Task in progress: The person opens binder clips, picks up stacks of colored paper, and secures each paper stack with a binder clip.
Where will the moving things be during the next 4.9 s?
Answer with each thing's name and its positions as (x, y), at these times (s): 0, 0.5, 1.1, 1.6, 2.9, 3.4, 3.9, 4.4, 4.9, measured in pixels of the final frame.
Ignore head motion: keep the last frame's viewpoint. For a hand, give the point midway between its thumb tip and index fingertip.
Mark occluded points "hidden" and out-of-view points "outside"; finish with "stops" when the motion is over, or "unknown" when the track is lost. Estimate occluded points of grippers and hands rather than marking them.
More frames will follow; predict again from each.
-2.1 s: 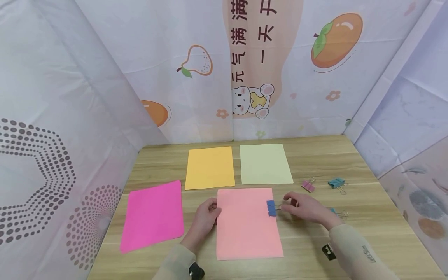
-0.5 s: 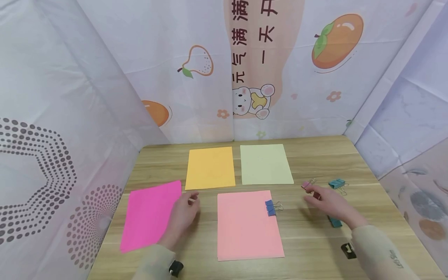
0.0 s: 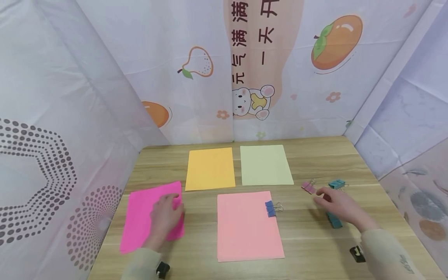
teal binder clip: (335, 221) (335, 221) (335, 221) (335, 219) (333, 221) (331, 219) (328, 218) (324, 214) (321, 212)
left hand: (176, 201) (163, 207) (159, 213) stops
right hand: (316, 199) (327, 202) (336, 208) (337, 214) (337, 222) (336, 220) (333, 218) (330, 216) (327, 212)

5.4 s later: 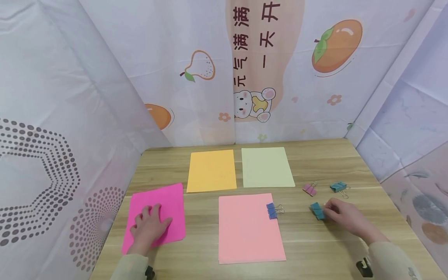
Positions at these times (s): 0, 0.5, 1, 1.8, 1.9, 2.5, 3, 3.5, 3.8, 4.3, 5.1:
right hand: (325, 213) (324, 213) (325, 212) (327, 220) (327, 220) (322, 221) (319, 223) (317, 224) (317, 224) (318, 223) (324, 218)

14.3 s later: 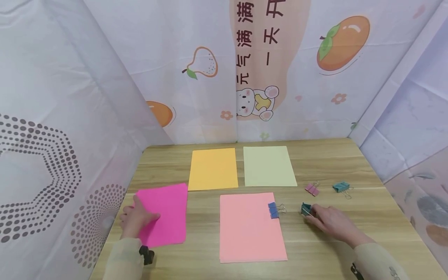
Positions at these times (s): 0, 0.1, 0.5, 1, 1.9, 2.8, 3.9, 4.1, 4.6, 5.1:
magenta paper stack: (160, 216) (160, 216) (159, 216) (162, 216) (162, 219) (162, 219) (163, 216) (163, 214) (172, 208) (182, 204)
teal binder clip: (307, 209) (307, 209) (308, 210) (309, 211) (308, 211) (307, 211) (304, 211) (303, 211) (297, 208) (290, 206)
left hand: (141, 208) (141, 208) (141, 208) (144, 210) (139, 209) (131, 214) (133, 205) (135, 203) (144, 194) (154, 189)
right hand: (311, 221) (312, 222) (312, 222) (314, 223) (312, 223) (311, 223) (308, 222) (307, 222) (301, 219) (294, 217)

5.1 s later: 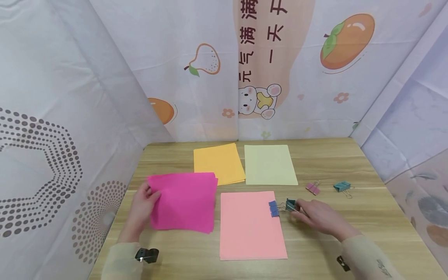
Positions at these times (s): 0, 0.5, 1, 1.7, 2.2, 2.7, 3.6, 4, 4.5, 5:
magenta paper stack: (183, 201) (188, 199) (187, 189) (209, 190) (216, 193) (220, 196) stops
teal binder clip: (291, 205) (284, 202) (273, 197) (261, 192) (257, 190) (256, 190) stops
left hand: (155, 187) (159, 184) (156, 178) (180, 179) (187, 181) (191, 184) stops
right hand: (295, 216) (288, 212) (278, 206) (265, 202) (262, 201) (261, 200) (258, 199) stops

